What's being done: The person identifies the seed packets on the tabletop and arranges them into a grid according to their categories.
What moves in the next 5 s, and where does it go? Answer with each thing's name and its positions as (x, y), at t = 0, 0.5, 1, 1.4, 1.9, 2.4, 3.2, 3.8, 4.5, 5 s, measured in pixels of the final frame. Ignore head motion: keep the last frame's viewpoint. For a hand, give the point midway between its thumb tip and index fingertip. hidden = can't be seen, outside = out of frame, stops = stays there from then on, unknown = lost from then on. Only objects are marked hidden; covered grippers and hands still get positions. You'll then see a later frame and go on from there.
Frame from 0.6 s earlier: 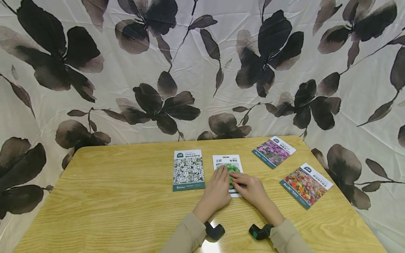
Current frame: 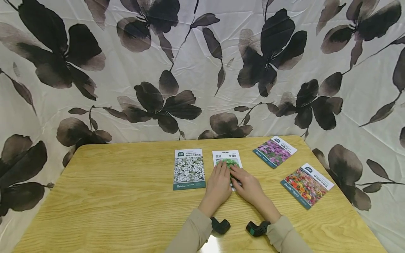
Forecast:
left hand: (222, 171) (222, 166) (220, 166) (220, 167) (223, 167) (225, 179) (228, 191) (228, 190) (230, 191) (239, 193)

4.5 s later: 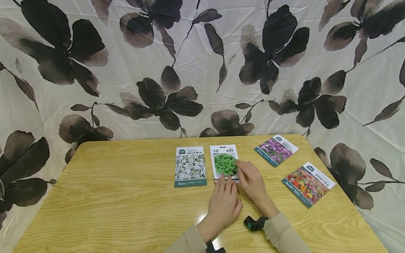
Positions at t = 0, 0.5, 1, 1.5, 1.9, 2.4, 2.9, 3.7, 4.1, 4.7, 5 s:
left hand: (230, 188) (239, 190) (253, 192) (269, 193) (278, 190) (287, 187) (288, 187) (292, 189) (292, 191) (289, 194) (289, 195)
right hand: (231, 165) (247, 167) (261, 170) (279, 174) (291, 172) (296, 173) (296, 176) (296, 177) (297, 179) (296, 182) (295, 182)

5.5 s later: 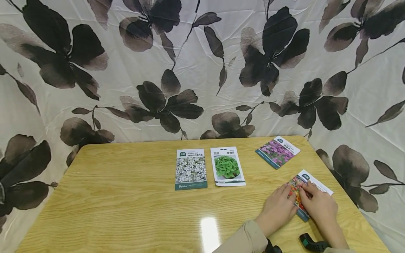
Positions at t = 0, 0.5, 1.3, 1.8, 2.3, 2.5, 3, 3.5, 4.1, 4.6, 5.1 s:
seed packet with red and orange flowers: (304, 194) (302, 195) (300, 198) (299, 200) (297, 201) (296, 202) (295, 203) (292, 205) (289, 208) (284, 211) (278, 214)
left hand: (289, 199) (288, 201) (286, 204) (284, 205) (283, 207) (282, 208) (280, 209) (277, 212) (273, 214) (268, 218) (263, 223)
right hand: (294, 186) (294, 185) (290, 189) (288, 190) (288, 191) (288, 191) (285, 193) (282, 195) (277, 197) (272, 198) (266, 201)

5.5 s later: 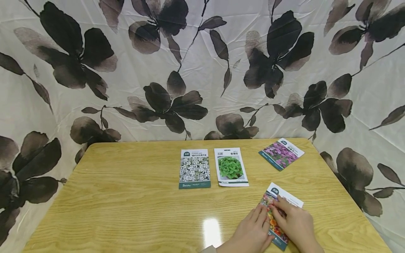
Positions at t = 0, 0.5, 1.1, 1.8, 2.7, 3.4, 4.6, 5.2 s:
seed packet with red and orange flowers: (278, 215) (274, 217) (271, 218) (267, 220) (260, 224) (255, 224) (244, 222) (237, 222)
left hand: (264, 225) (262, 228) (260, 232) (257, 236) (251, 243) (247, 244) (235, 237) (229, 237)
right hand: (265, 203) (263, 204) (261, 207) (257, 209) (249, 217) (245, 218) (233, 215) (226, 213)

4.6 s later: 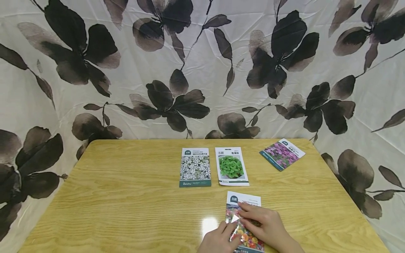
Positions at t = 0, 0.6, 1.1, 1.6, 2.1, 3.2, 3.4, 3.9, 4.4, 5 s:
seed packet with red and orange flowers: (244, 221) (238, 221) (233, 221) (228, 222) (222, 222) (210, 223) (209, 222) (205, 223) (202, 224) (200, 223)
left hand: (235, 236) (229, 235) (222, 234) (218, 236) (216, 241) (203, 245) (202, 245) (199, 244) (195, 242) (193, 236)
right hand: (233, 214) (226, 212) (221, 213) (217, 213) (211, 213) (200, 215) (199, 215) (199, 214) (196, 212) (195, 212)

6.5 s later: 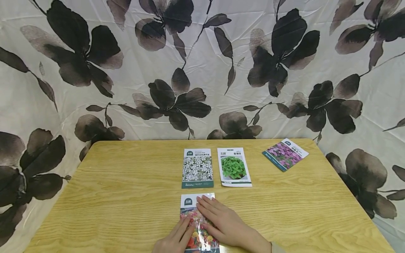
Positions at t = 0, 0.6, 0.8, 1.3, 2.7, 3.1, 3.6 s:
left hand: (194, 236) (193, 236) (191, 236) (190, 238) (210, 220) (223, 198) (241, 173)

